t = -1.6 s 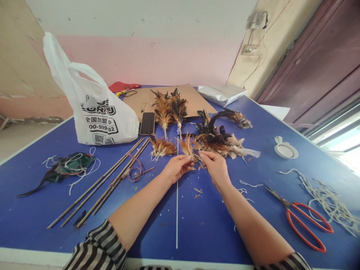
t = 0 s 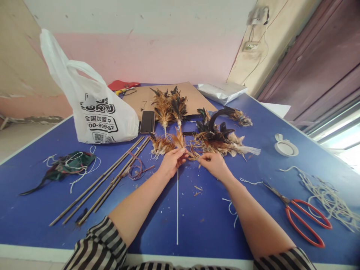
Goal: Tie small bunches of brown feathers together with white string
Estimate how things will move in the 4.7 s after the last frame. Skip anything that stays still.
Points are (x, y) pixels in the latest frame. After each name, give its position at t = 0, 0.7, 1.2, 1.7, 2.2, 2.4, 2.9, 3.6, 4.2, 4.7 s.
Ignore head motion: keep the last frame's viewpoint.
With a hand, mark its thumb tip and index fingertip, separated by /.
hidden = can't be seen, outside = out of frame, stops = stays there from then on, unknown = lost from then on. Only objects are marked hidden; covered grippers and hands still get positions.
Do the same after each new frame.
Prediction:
small bunch of brown feathers: (179, 141) (191, 148) (192, 147) (197, 149) (188, 147) (190, 149) (180, 144) (184, 146) (179, 142) (186, 137)
left hand: (185, 150)/(186, 150) (194, 159)/(197, 158) (196, 161)/(197, 161) (197, 162)/(199, 164) (191, 157)/(194, 156) (194, 160)/(197, 159) (185, 153)/(187, 153) (188, 155)/(190, 155) (185, 151)/(186, 151) (187, 149)/(188, 149)
right hand: (199, 160)/(199, 163) (198, 156)/(197, 157) (198, 158)/(196, 158) (197, 157)/(198, 159) (193, 163)/(197, 147) (194, 162)/(197, 147) (209, 157)/(206, 158) (202, 156)/(202, 158) (201, 160)/(201, 160) (207, 154)/(207, 151)

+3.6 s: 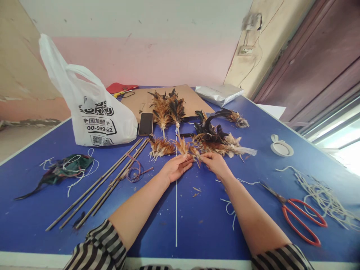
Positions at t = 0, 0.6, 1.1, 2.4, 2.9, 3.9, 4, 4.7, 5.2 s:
small bunch of brown feathers: (182, 147) (177, 143) (184, 139) (187, 145) (188, 146) (190, 147) (189, 146) (190, 148) (186, 146)
right hand: (200, 157)/(200, 159) (199, 161)/(199, 161) (205, 155)/(205, 153) (197, 157)/(197, 156) (196, 157)/(195, 159) (197, 156)/(196, 158) (198, 155)/(198, 157) stops

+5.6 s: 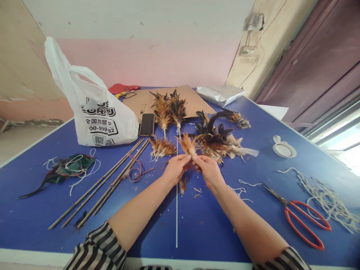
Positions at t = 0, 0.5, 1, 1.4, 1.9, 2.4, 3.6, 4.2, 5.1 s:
small bunch of brown feathers: (188, 146) (190, 148) (191, 148) (180, 142) (184, 145) (197, 160) (191, 148) (195, 149) (203, 155)
left hand: (192, 156)/(195, 157) (193, 159)/(198, 156) (194, 159)/(196, 160) (184, 150)/(186, 151) (187, 154)/(189, 155) (197, 169)/(197, 171) (194, 159)/(195, 161) (196, 161)/(197, 163) (198, 164)/(201, 166)
right hand: (194, 157)/(194, 162) (194, 161)/(195, 166) (194, 162)/(198, 165) (188, 188)/(181, 183) (191, 183)/(191, 184) (201, 173)/(199, 176) (195, 161)/(195, 161) (197, 158)/(198, 160) (197, 161)/(196, 160)

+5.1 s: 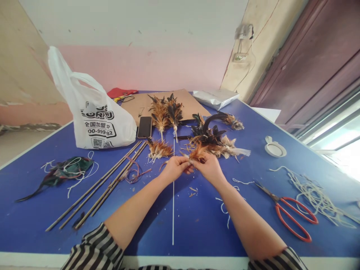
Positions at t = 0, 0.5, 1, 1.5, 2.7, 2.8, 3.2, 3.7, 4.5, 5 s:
small bunch of brown feathers: (197, 154) (197, 154) (194, 158) (187, 159) (187, 165) (187, 163) (187, 163) (180, 160) (183, 163) (186, 163)
short piece of white string: (243, 182) (243, 182) (243, 182) (243, 182) (243, 182) (243, 182) (243, 182) (243, 182) (214, 173) (191, 183)
left hand: (193, 163)/(196, 166) (194, 166)/(195, 168) (193, 175)/(196, 176) (189, 175)/(192, 176) (188, 177)/(190, 179) (187, 176)/(188, 178) (185, 175)/(187, 176) (184, 174)/(185, 174) (187, 176)/(189, 176) (188, 178)/(189, 177)
right hand: (192, 161)/(191, 159) (194, 161)/(191, 158) (191, 168)/(189, 166) (188, 170)/(185, 166) (184, 173)/(181, 170) (185, 172)/(181, 168) (185, 171)/(181, 165) (224, 167)/(222, 168) (217, 170)/(215, 171) (193, 176)/(191, 177)

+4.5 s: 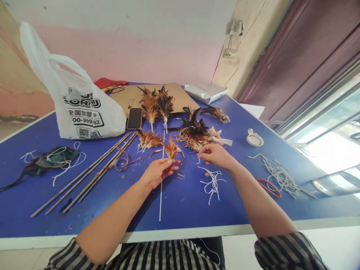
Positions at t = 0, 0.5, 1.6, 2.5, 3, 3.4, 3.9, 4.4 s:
small bunch of brown feathers: (171, 150) (174, 150) (171, 148) (171, 151) (173, 153) (172, 151) (185, 165) (170, 149)
short piece of white string: (199, 158) (178, 168) (176, 158) (175, 160) (175, 160) (172, 163) (179, 170) (169, 160)
left hand: (174, 162)/(176, 161) (174, 162)/(176, 162) (171, 159)/(174, 161) (172, 162)/(174, 162) (174, 164)/(175, 166) (169, 162)/(169, 166) (179, 171)/(179, 176) (169, 159)/(169, 160)
right hand: (202, 156)/(200, 157) (179, 161)/(178, 162) (180, 156)/(181, 158) (180, 159)/(180, 161) (180, 159)/(178, 160) (179, 164)/(177, 166) (181, 163)/(181, 164) (173, 164)/(171, 166)

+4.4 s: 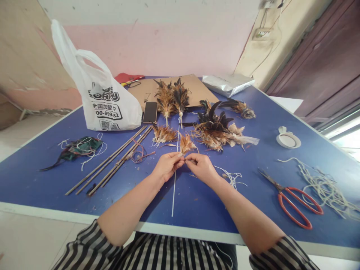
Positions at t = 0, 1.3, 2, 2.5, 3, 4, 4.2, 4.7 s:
small bunch of brown feathers: (186, 145) (191, 149) (190, 145) (194, 147) (192, 149) (186, 156) stops
short piece of white string: (184, 157) (184, 155) (182, 153) (188, 158) (189, 159) (188, 163) (188, 165) (188, 167)
left hand: (183, 155)/(183, 157) (185, 155)/(183, 157) (182, 154)/(182, 155) (187, 162)/(186, 162) (188, 159)/(190, 163) (189, 165)/(188, 166) stops
right hand: (188, 161)/(185, 162) (186, 158)/(186, 162) (185, 154)/(186, 154) (190, 153)/(195, 155) (189, 158)/(193, 161) (192, 160)/(188, 160) (193, 165)/(189, 163) (192, 168)/(190, 170)

